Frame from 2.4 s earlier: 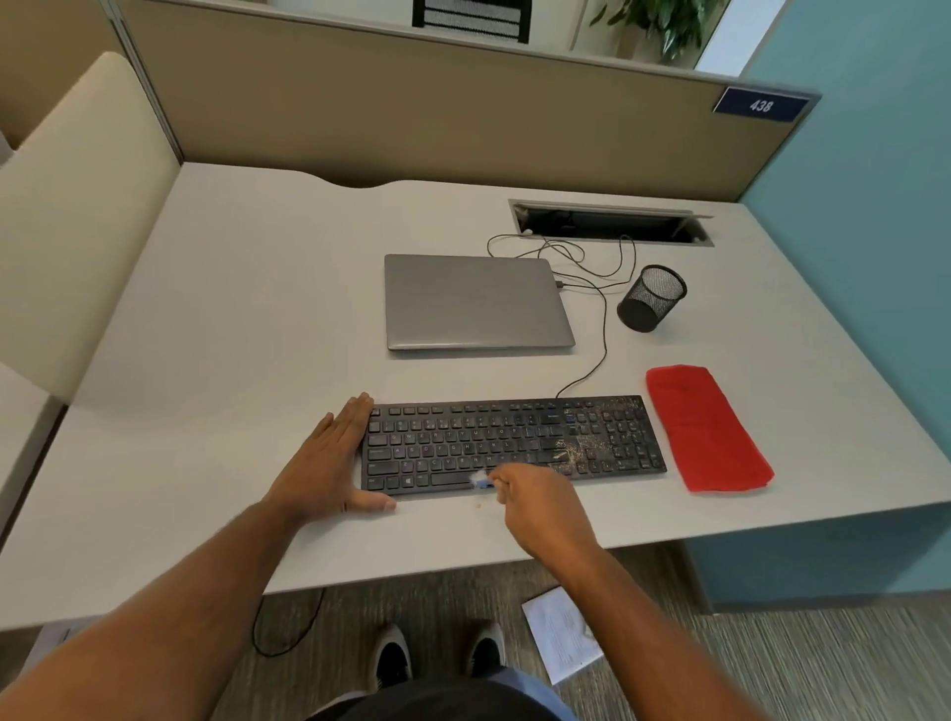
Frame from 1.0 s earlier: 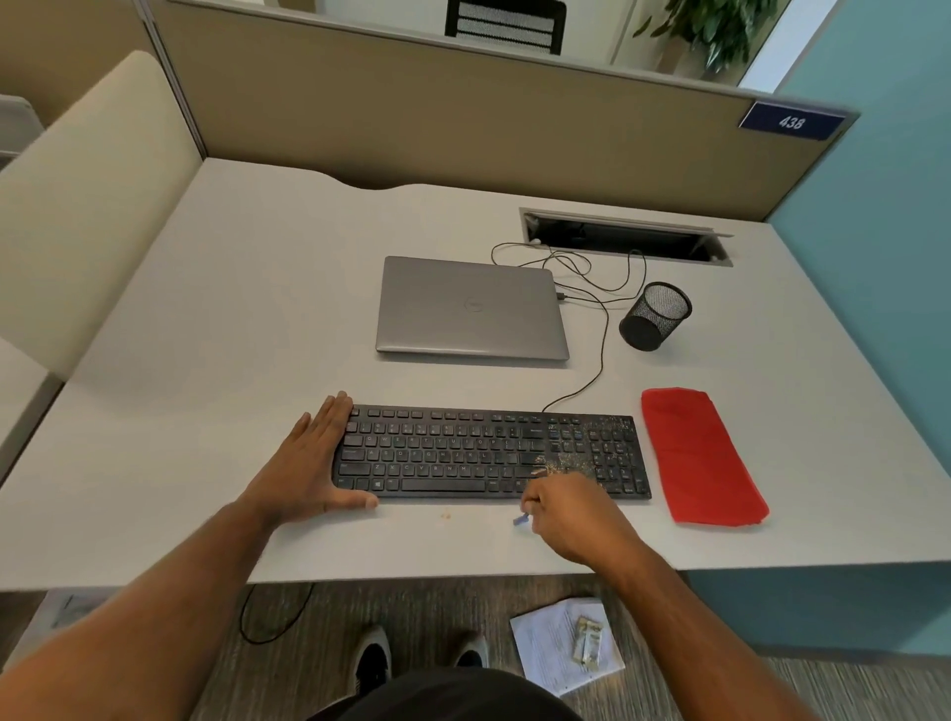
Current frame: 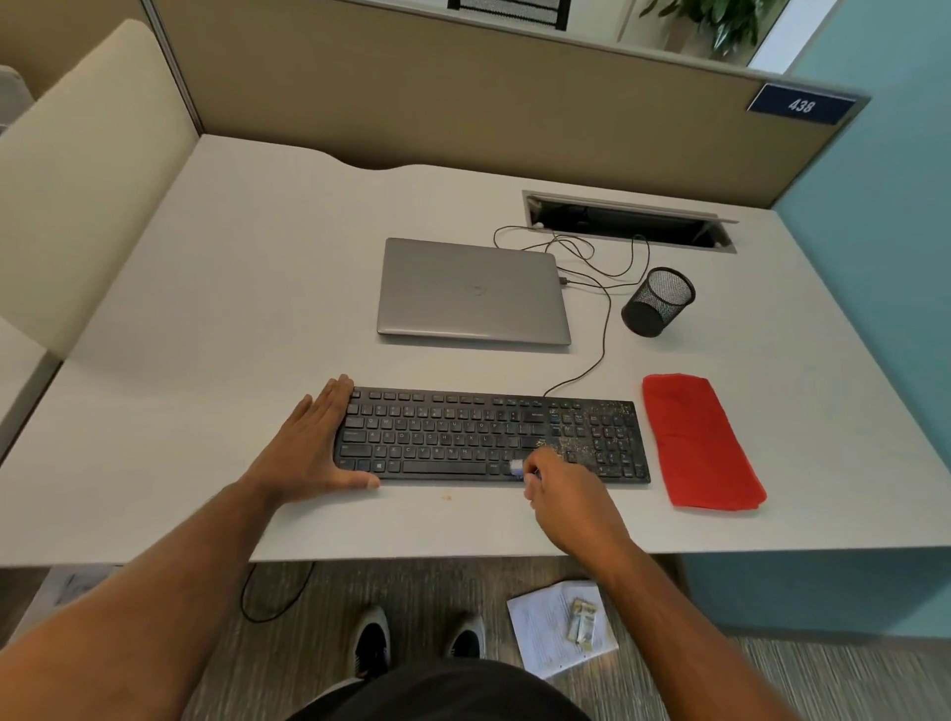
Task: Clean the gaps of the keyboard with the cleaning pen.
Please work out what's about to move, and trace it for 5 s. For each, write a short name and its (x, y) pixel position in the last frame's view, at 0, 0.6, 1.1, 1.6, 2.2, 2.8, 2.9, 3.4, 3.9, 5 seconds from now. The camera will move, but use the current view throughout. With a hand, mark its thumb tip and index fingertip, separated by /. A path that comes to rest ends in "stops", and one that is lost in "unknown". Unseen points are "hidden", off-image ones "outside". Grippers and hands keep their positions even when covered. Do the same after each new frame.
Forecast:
blue cleaning pen with brush tip: (520, 468) (517, 481) (533, 466) (539, 478) (536, 461) (554, 442) (539, 448) (559, 440) (567, 426) (565, 390)
right hand: (534, 472)/(528, 479) (523, 474)/(515, 477) (541, 465)/(529, 460) (545, 466)/(536, 475) (547, 455)/(540, 456) (566, 429)/(562, 449) (550, 433)/(546, 452) (573, 419)/(573, 439) (578, 411)/(571, 430) (574, 384)/(566, 401)

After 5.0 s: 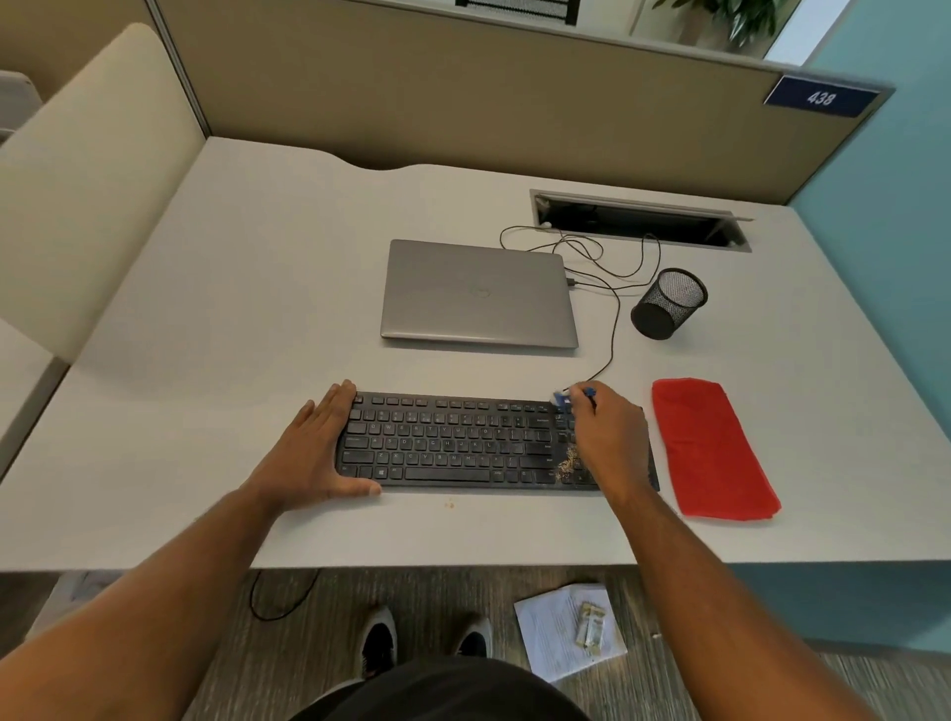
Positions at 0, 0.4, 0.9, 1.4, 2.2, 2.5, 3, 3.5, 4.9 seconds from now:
blue cleaning pen with brush tip: (571, 397) (571, 465) (572, 489) (543, 460) (552, 473) (547, 472) (564, 467) (546, 475) (590, 489)
left hand: (384, 487)/(350, 379) (384, 486)/(350, 381) (384, 487)/(351, 380) (383, 486)/(351, 382) (384, 488)/(350, 381) (384, 487)/(351, 379) (384, 488)/(351, 382) (383, 488)/(350, 381) (444, 443)/(418, 393)
right hand: (580, 391)/(572, 409) (577, 449)/(572, 464) (580, 477)/(574, 486) (553, 460)/(541, 455) (559, 472)/(551, 472) (556, 458)/(554, 479) (568, 439)/(574, 456) (552, 457)/(554, 479) (601, 484)/(596, 504)

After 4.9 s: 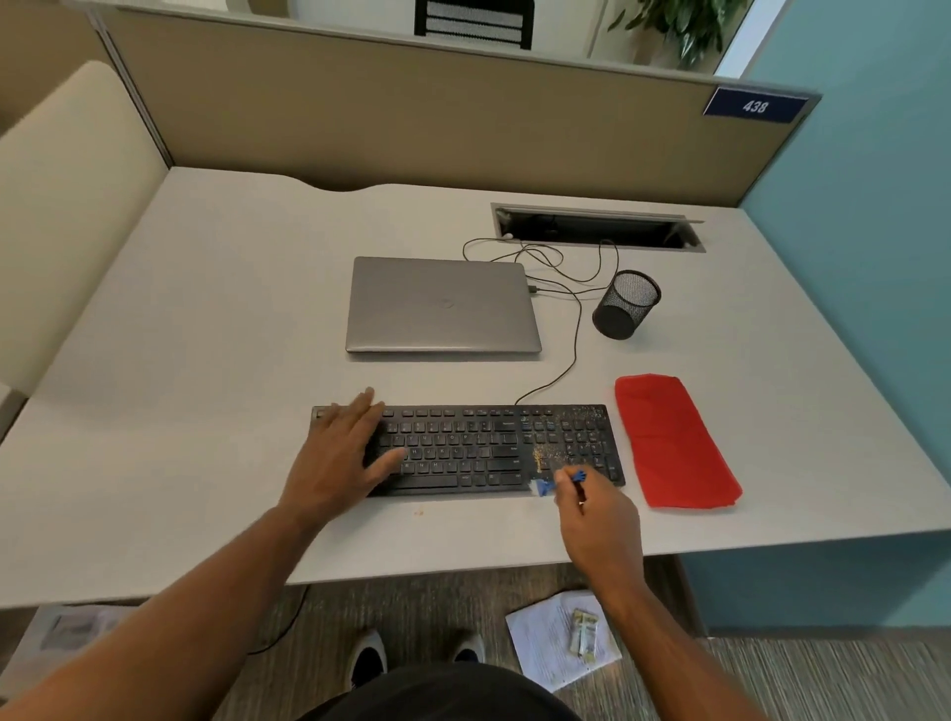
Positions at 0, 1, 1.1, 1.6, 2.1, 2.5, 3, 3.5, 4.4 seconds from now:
blue cleaning pen with brush tip: (553, 485) (529, 407) (540, 411) (553, 407) (542, 403) (541, 383) (536, 391) (569, 410) (584, 400)
left hand: (408, 449)/(384, 402) (516, 495)/(491, 394) stops
right hand: (563, 479)/(560, 499) (536, 395)/(531, 408) (550, 395)/(547, 412) (562, 400)/(557, 409) (553, 393)/(544, 398) (549, 377)/(540, 381) (542, 383)/(533, 388) (575, 396)/(569, 405) (595, 386)/(588, 397)

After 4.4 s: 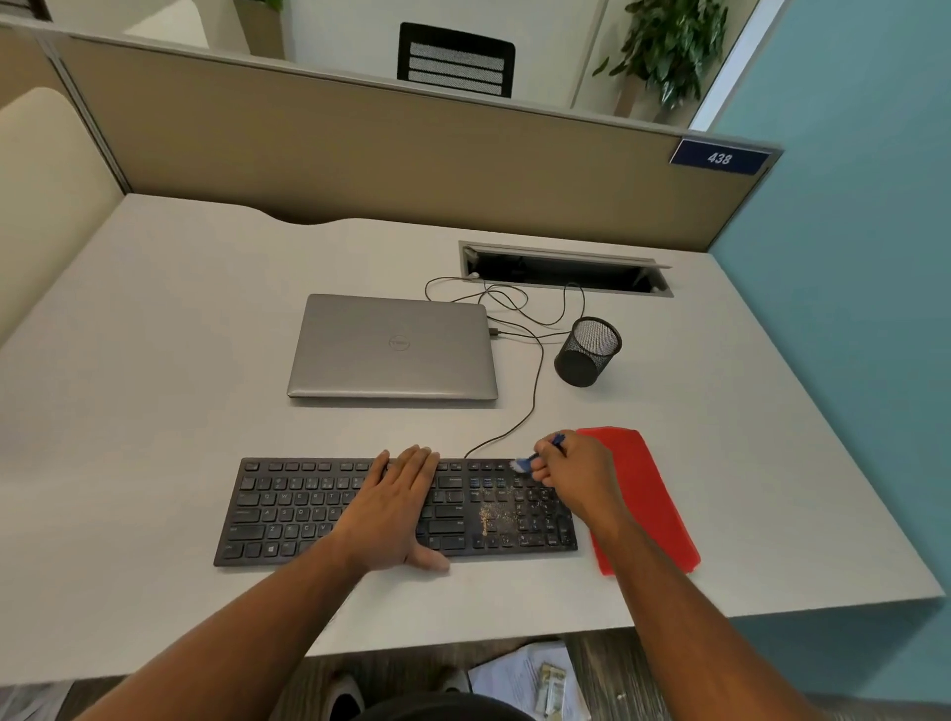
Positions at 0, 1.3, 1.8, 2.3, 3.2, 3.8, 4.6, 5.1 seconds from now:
blue cleaning pen with brush tip: (533, 458) (543, 464) (531, 462) (565, 458) (522, 466) (511, 469) (503, 481) (491, 497)
right hand: (545, 443)/(537, 455) (551, 451)/(545, 459) (545, 446)/(537, 458) (578, 447)/(568, 465) (529, 464)/(517, 463) (521, 467)/(505, 469) (511, 472)/(497, 483) (500, 476)/(489, 493)

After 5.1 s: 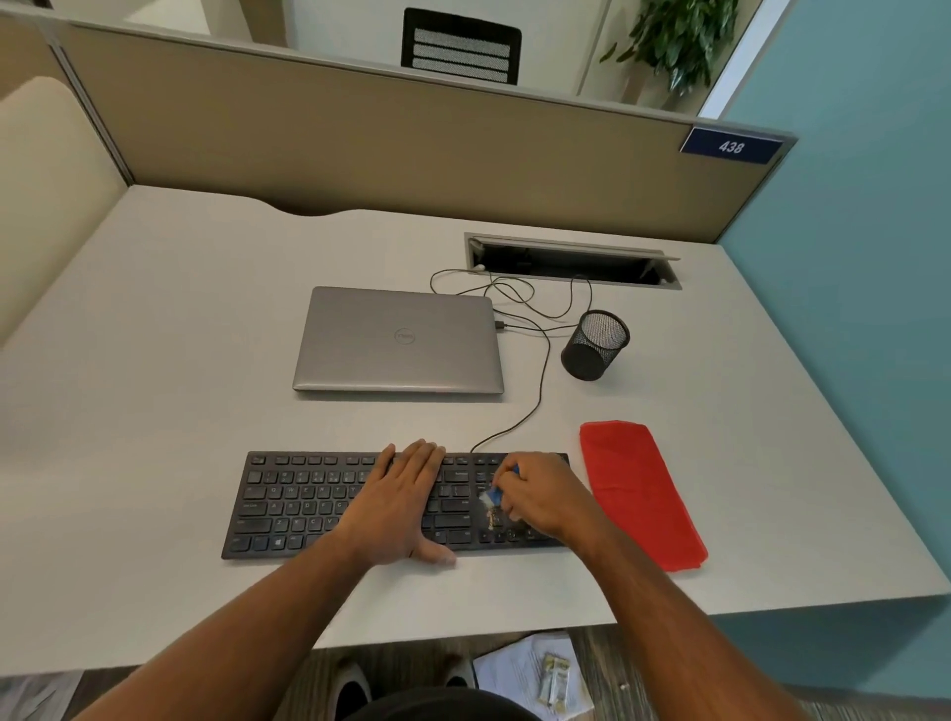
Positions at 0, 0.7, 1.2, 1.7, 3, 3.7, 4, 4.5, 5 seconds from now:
blue cleaning pen with brush tip: (498, 492) (499, 489) (477, 475) (478, 478) (493, 485) (495, 496) (510, 482) (525, 504) (525, 496)
right hand: (507, 471)/(495, 488) (511, 470)/(498, 486) (490, 467)/(475, 475) (491, 468)/(475, 473) (510, 474)/(496, 477) (498, 483)/(495, 495) (511, 472)/(507, 488) (533, 480)/(527, 500) (534, 479)/(525, 496)

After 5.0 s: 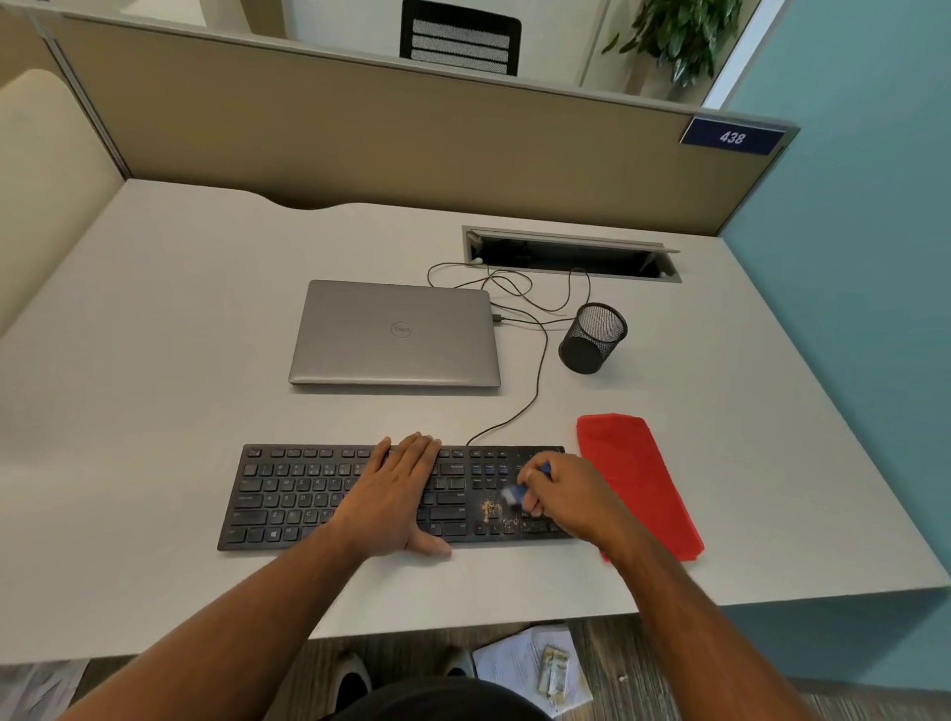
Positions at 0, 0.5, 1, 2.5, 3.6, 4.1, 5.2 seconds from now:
blue cleaning pen with brush tip: (520, 489) (481, 491) (505, 500) (510, 500) (524, 519) (508, 485) (483, 513)
right hand: (529, 472)/(520, 488) (491, 484)/(476, 488) (514, 491)/(503, 504) (515, 489)/(507, 509) (528, 506)/(529, 531) (515, 472)/(507, 494) (480, 498)/(483, 512)

